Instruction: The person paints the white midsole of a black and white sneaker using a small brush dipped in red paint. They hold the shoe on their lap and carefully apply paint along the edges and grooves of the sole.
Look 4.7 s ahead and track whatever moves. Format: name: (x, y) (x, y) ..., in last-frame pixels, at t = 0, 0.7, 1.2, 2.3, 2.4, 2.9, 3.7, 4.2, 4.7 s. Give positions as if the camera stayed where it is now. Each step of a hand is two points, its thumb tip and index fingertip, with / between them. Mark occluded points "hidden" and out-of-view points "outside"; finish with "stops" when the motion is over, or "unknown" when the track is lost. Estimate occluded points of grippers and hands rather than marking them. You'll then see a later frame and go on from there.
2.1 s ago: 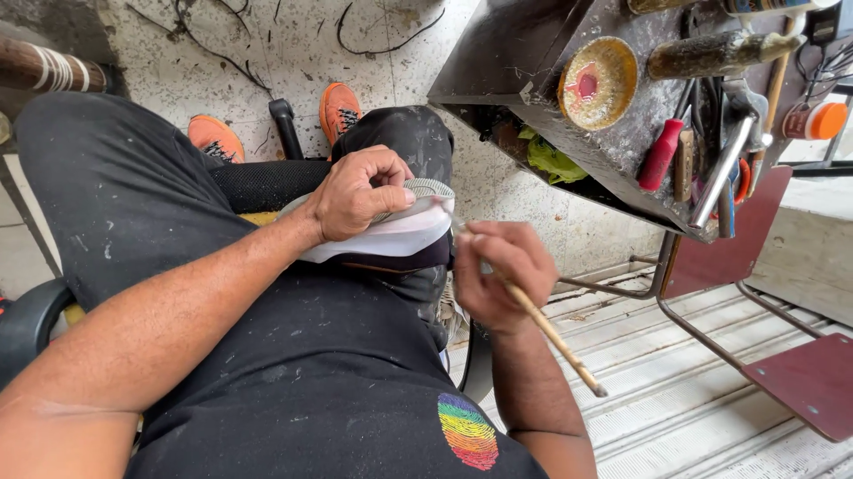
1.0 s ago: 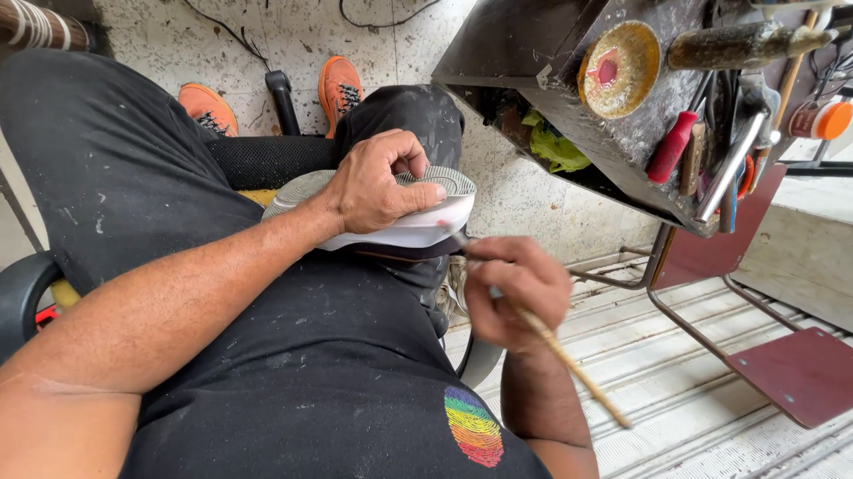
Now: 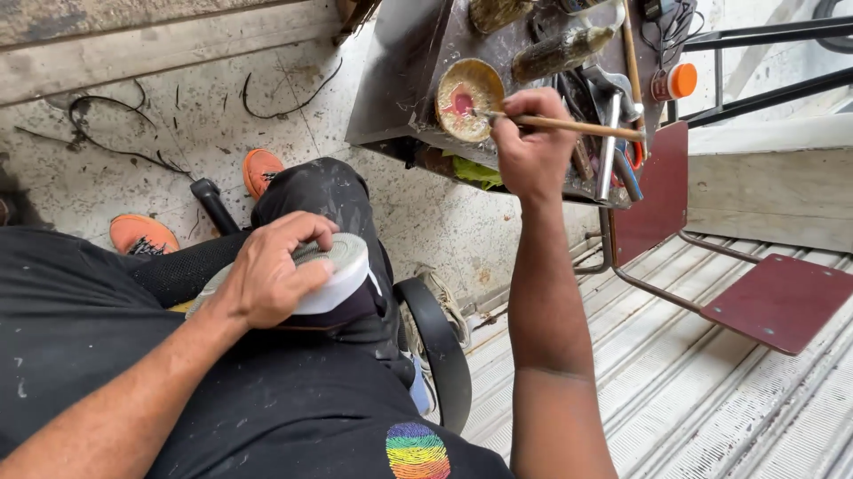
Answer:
black and white sneaker: (304, 286) (308, 291) (295, 298) (299, 300) (302, 298) (298, 308) (296, 305) (286, 306) (282, 306)
wooden-handled paintbrush: (560, 124) (539, 139) (475, 287) (448, 302) (456, 290) (441, 291) (446, 329) (427, 352) (438, 332)
left hand: (330, 267)/(326, 253) (321, 266)/(310, 263) (303, 274)/(296, 272) (302, 291)/(295, 275) (302, 293)/(293, 277) (283, 323)/(280, 292) (283, 319)/(280, 289) (288, 314)/(283, 287) (289, 302)/(286, 281)
right hand: (504, 113)/(511, 113) (534, 120)/(533, 131) (419, 307)/(435, 297) (374, 299)/(385, 301) (387, 278)/(392, 281) (370, 288)/(383, 289) (367, 322)/(376, 330) (355, 330)/(353, 344) (362, 312)/(375, 315)

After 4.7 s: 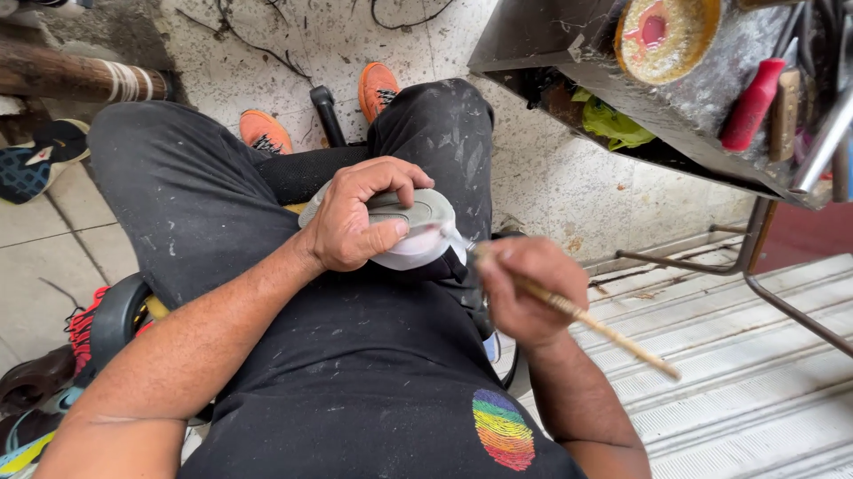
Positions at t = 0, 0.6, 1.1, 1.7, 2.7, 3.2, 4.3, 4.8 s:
black and white sneaker: (397, 233) (406, 226) (404, 218) (403, 222) (407, 225) (403, 223) (399, 220) (369, 226)
wooden-handled paintbrush: (560, 303) (740, 78) (744, 82) (575, 251) (604, 238) (556, 293) (504, 293) (506, 250)
left hand: (406, 230)/(404, 208) (454, 194)/(443, 186) (457, 185)/(447, 177) (464, 175)/(449, 172) (450, 190)/(443, 177) (459, 181)/(448, 173) (454, 148)/(446, 161) (405, 255)/(437, 163)
right hand: (478, 260)/(492, 267) (684, 36)/(694, 35) (717, 53)/(719, 65) (506, 224)/(530, 230) (532, 210)/(556, 213) (492, 231)/(509, 247) (450, 235)/(457, 247) (438, 201)/(452, 215)

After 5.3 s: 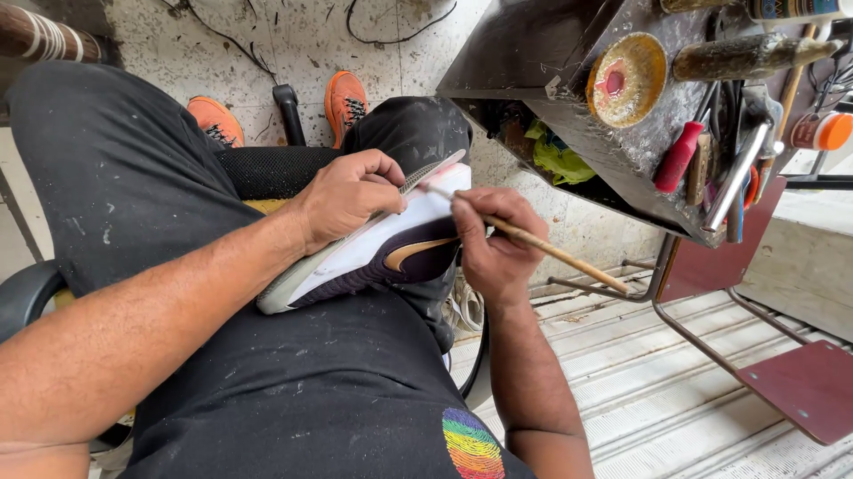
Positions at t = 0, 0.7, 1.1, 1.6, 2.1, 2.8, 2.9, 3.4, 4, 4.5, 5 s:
black and white sneaker: (373, 243) (378, 247) (379, 247) (383, 248) (388, 251) (392, 252) (394, 250) (393, 247) (384, 251) stops
wooden-handled paintbrush: (524, 237) (530, 230) (539, 232) (562, 213) (575, 231) (593, 196) (590, 189) (598, 187) (707, 217) (699, 116) (667, 131)
left hand: (404, 207)/(406, 184) (396, 200)/(402, 192) (395, 199)/(401, 190) (399, 204)/(403, 194) (408, 217)/(403, 206) (409, 224)/(403, 211) (410, 222)/(402, 209) (408, 219)/(400, 206) (394, 216)/(394, 205) (383, 222)/(384, 200) (384, 214)/(383, 192)
right hand: (454, 200)/(467, 208) (458, 200)/(476, 204) (470, 196)/(484, 200) (491, 183)/(509, 184) (491, 209)/(514, 210) (517, 180)/(536, 181) (522, 174)/(539, 176) (534, 171)/(552, 172) (677, 178)/(663, 189) (643, 86)/(655, 89) (652, 111)/(658, 122)

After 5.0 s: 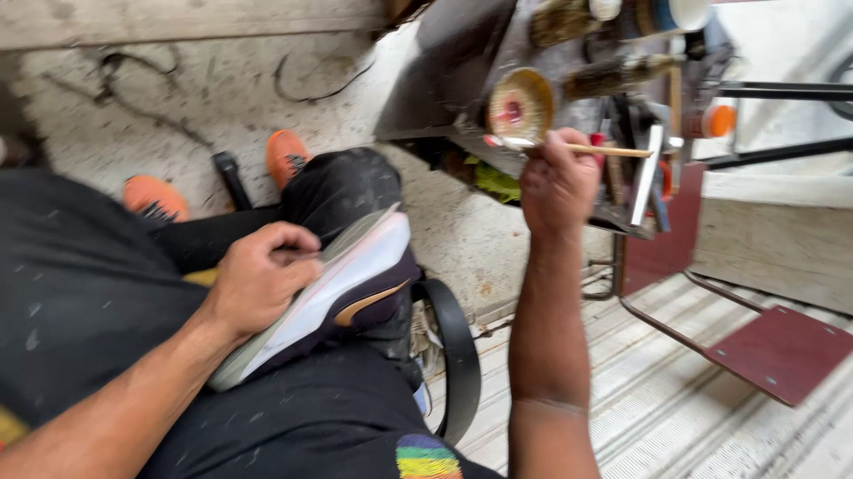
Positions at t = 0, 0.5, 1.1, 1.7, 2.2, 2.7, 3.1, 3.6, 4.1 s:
black and white sneaker: (324, 295) (315, 300) (313, 301) (314, 298) (316, 298) (305, 298) (311, 297) (311, 297) (310, 290)
wooden-handled paintbrush: (569, 148) (441, 279) (441, 282) (411, 315) (425, 319) (411, 305) (480, 290) (585, 137) (592, 139)
left hand: (319, 266)/(316, 245) (317, 270)/(321, 251) (320, 273)/(321, 255) (320, 269)/(323, 252) (306, 234)/(318, 238) (293, 288)/(293, 281) (285, 299)/(286, 286) (264, 311)/(270, 291) (261, 311)/(264, 282)
right hand: (552, 132)/(560, 141) (370, 284)/(393, 277) (369, 271)/(387, 269) (333, 312)/(358, 309) (351, 296)/(372, 301) (334, 297)/(357, 297) (397, 252)/(417, 267) (544, 124)/(549, 120) (569, 125)/(577, 130)

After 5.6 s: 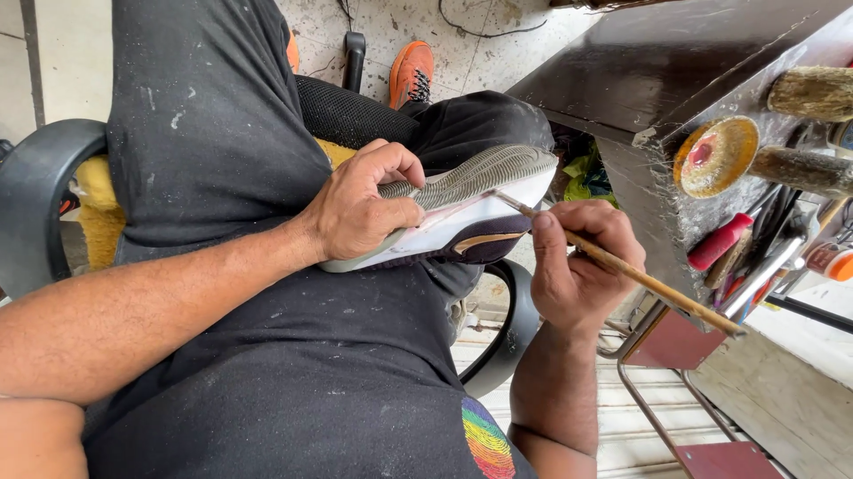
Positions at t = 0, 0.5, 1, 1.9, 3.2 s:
black and white sneaker: (440, 213) (439, 206) (437, 206) (439, 195) (400, 255)
wooden-handled paintbrush: (618, 263) (552, 292) (514, 311) (485, 286) (589, 207)
left hand: (417, 213)/(421, 185) (418, 211)/(421, 186) (415, 206)/(419, 184) (400, 128)/(413, 170) (362, 187)/(423, 84)
right hand: (544, 210)/(554, 228) (471, 262)/(491, 269) (441, 281)/(450, 296) (419, 262)/(431, 273) (536, 254)/(496, 128)

